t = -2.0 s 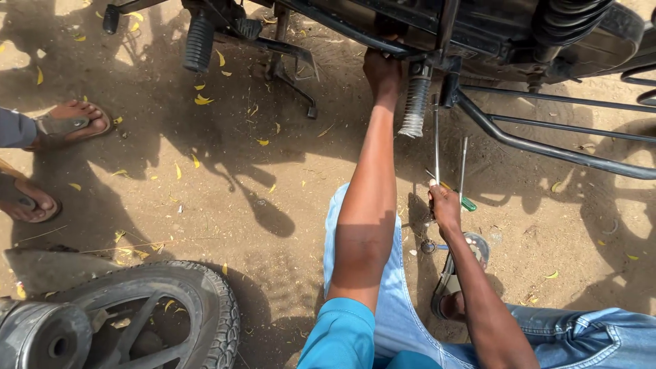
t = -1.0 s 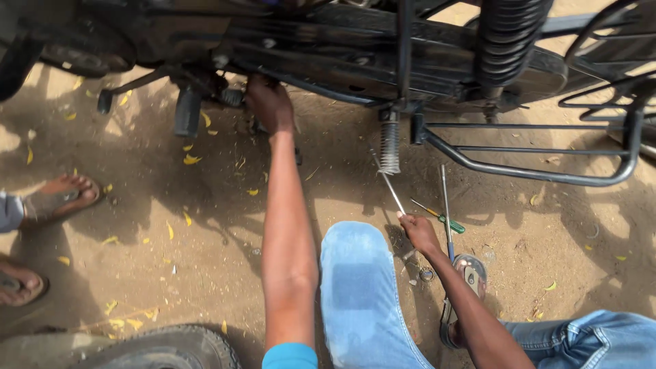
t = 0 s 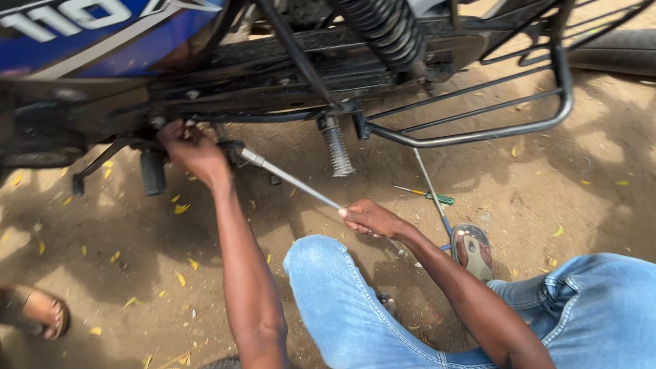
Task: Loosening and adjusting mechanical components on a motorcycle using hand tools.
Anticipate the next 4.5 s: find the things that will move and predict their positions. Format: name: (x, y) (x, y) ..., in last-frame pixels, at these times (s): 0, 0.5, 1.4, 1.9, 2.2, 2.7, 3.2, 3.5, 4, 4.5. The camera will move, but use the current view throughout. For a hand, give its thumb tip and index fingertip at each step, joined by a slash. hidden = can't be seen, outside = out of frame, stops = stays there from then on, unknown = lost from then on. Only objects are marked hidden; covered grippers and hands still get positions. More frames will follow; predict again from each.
silver T-handle socket wrench: (320, 197) (285, 167) (208, 202) (221, 199) (235, 197) (239, 198) (237, 199) (229, 199) (207, 203) (218, 197)
left hand: (186, 131)/(179, 127) (171, 113)/(167, 105) (194, 140)/(184, 124) (212, 148)/(202, 130) (219, 152)/(202, 123) (222, 144)/(205, 121) (217, 139)/(206, 124) (216, 140)/(208, 125) (178, 264)/(188, 241) (194, 273)/(206, 263)
right hand: (342, 212)/(360, 227) (301, 178)/(311, 207) (203, 228)/(205, 249) (225, 228)/(225, 246) (243, 220)/(242, 237) (241, 218)/(242, 234) (240, 221)/(239, 235) (218, 245)/(223, 246) (233, 238)/(238, 245) (238, 258)/(246, 255)

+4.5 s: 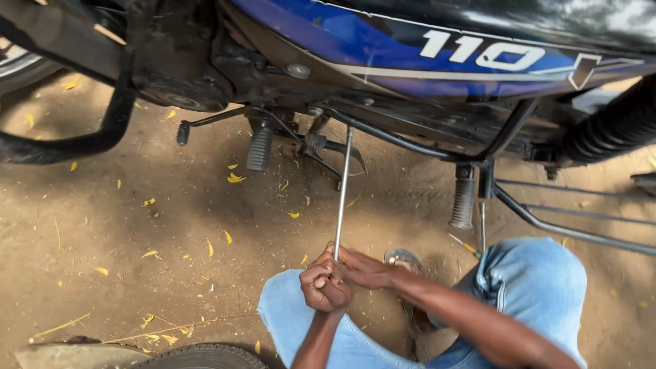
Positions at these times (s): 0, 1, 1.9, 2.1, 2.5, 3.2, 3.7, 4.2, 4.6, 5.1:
silver T-handle socket wrench: (342, 200) (346, 198) (332, 219) (340, 207) (332, 188) (331, 178) (318, 183) (307, 181) (324, 188) (311, 198)
left hand: (320, 278)/(326, 269) (324, 267)/(336, 279) (273, 255)/(289, 266) (262, 253)/(280, 268) (250, 237)/(268, 253) (273, 231)/(283, 241) (304, 267)/(296, 248) (274, 239)/(281, 234) (288, 253)/(304, 253) (259, 257)/(281, 259)
right hand: (332, 267)/(328, 262) (327, 269)/(338, 260) (330, 274)/(340, 275) (328, 270)/(340, 271) (314, 262)/(325, 267) (328, 254)/(332, 252) (311, 242)/(302, 239) (300, 222)/(291, 228) (326, 184)/(320, 198) (323, 177)/(319, 200)

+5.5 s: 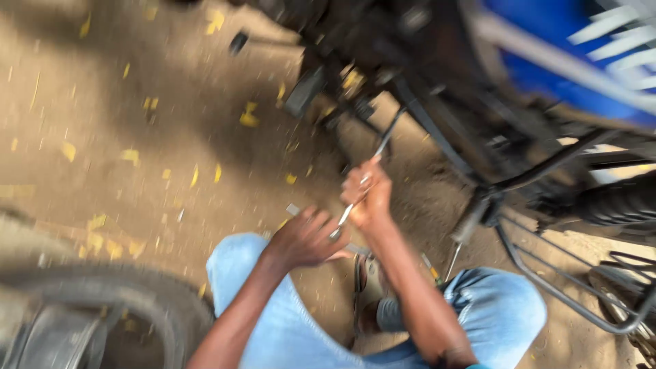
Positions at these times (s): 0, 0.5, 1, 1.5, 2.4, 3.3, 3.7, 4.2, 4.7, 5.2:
silver T-handle socket wrench: (369, 172) (360, 180) (372, 185) (365, 182) (380, 178) (382, 169) (378, 171) (374, 170) (389, 170) (374, 172)
left hand: (343, 243)/(337, 228) (330, 236)/(319, 240) (330, 238)/(321, 237) (330, 236)/(322, 229) (355, 236)/(352, 243) (334, 200)/(348, 211) (330, 197)/(341, 212) (327, 198)/(341, 200) (373, 225)/(354, 205) (346, 200)/(334, 205)
right hand: (375, 155)/(374, 181) (372, 165)/(364, 188) (390, 173)/(380, 193) (355, 217)/(338, 230) (356, 213)/(352, 214) (416, 126)/(413, 137) (419, 126)/(410, 138) (404, 133)/(400, 139) (426, 125)/(414, 139) (423, 128)/(408, 146)

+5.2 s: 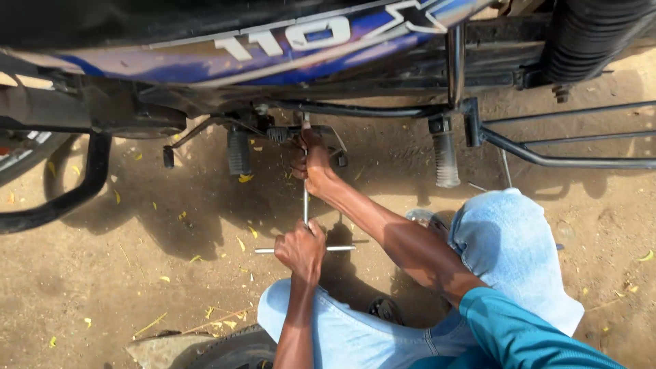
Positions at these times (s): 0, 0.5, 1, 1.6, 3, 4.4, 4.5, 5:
silver T-handle socket wrench: (305, 182) (306, 181) (317, 195) (339, 207) (383, 220) (547, 155) (542, 149) (549, 141)
left hand: (307, 217)/(305, 225) (314, 219)/(315, 237) (303, 229)/(306, 229) (323, 85)/(315, 83) (374, 186)/(378, 184) (556, 191)/(548, 187) (561, 180)/(553, 178) (562, 167)/(553, 165)
right hand: (307, 123)/(306, 146) (301, 124)/(304, 146) (313, 155)/(313, 166) (345, 162)/(338, 170) (379, 227)/(376, 221) (551, 104)/(541, 98) (540, 101)/(529, 101) (544, 65)/(532, 70)

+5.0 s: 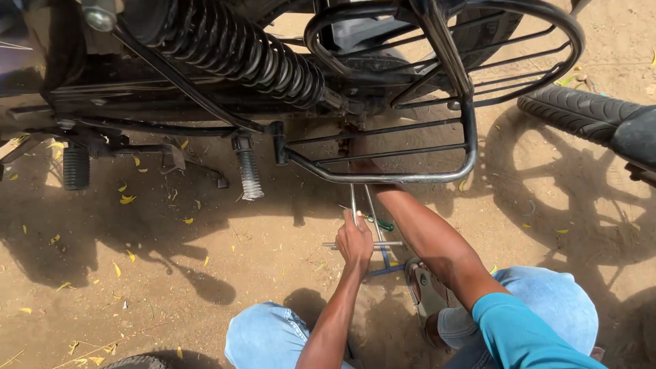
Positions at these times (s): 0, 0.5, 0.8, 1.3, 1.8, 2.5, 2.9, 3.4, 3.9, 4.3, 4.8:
left hand: (358, 218)/(355, 216) (354, 220)/(350, 219) (355, 221)/(350, 218) (365, 222)/(359, 221) (362, 223)/(359, 223) (362, 232)/(348, 213) (361, 225)/(354, 220) (385, 256)/(363, 228) (360, 246)/(352, 258) (359, 247)/(351, 255) (363, 251)/(348, 254)

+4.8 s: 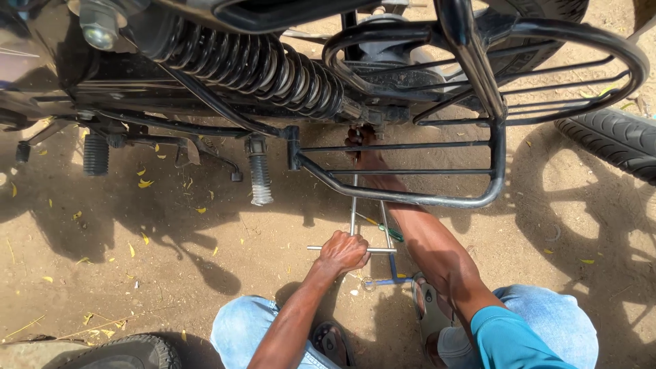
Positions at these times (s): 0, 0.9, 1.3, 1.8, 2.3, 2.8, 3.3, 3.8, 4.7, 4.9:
left hand: (365, 255)/(349, 255) (356, 221)/(351, 240) (355, 220)/(348, 231) (353, 221)/(349, 232) (353, 222)/(347, 227) (352, 219)/(346, 229) (350, 229)/(341, 234) (353, 234)/(345, 237) (357, 238)/(349, 229) (363, 231)/(358, 225)

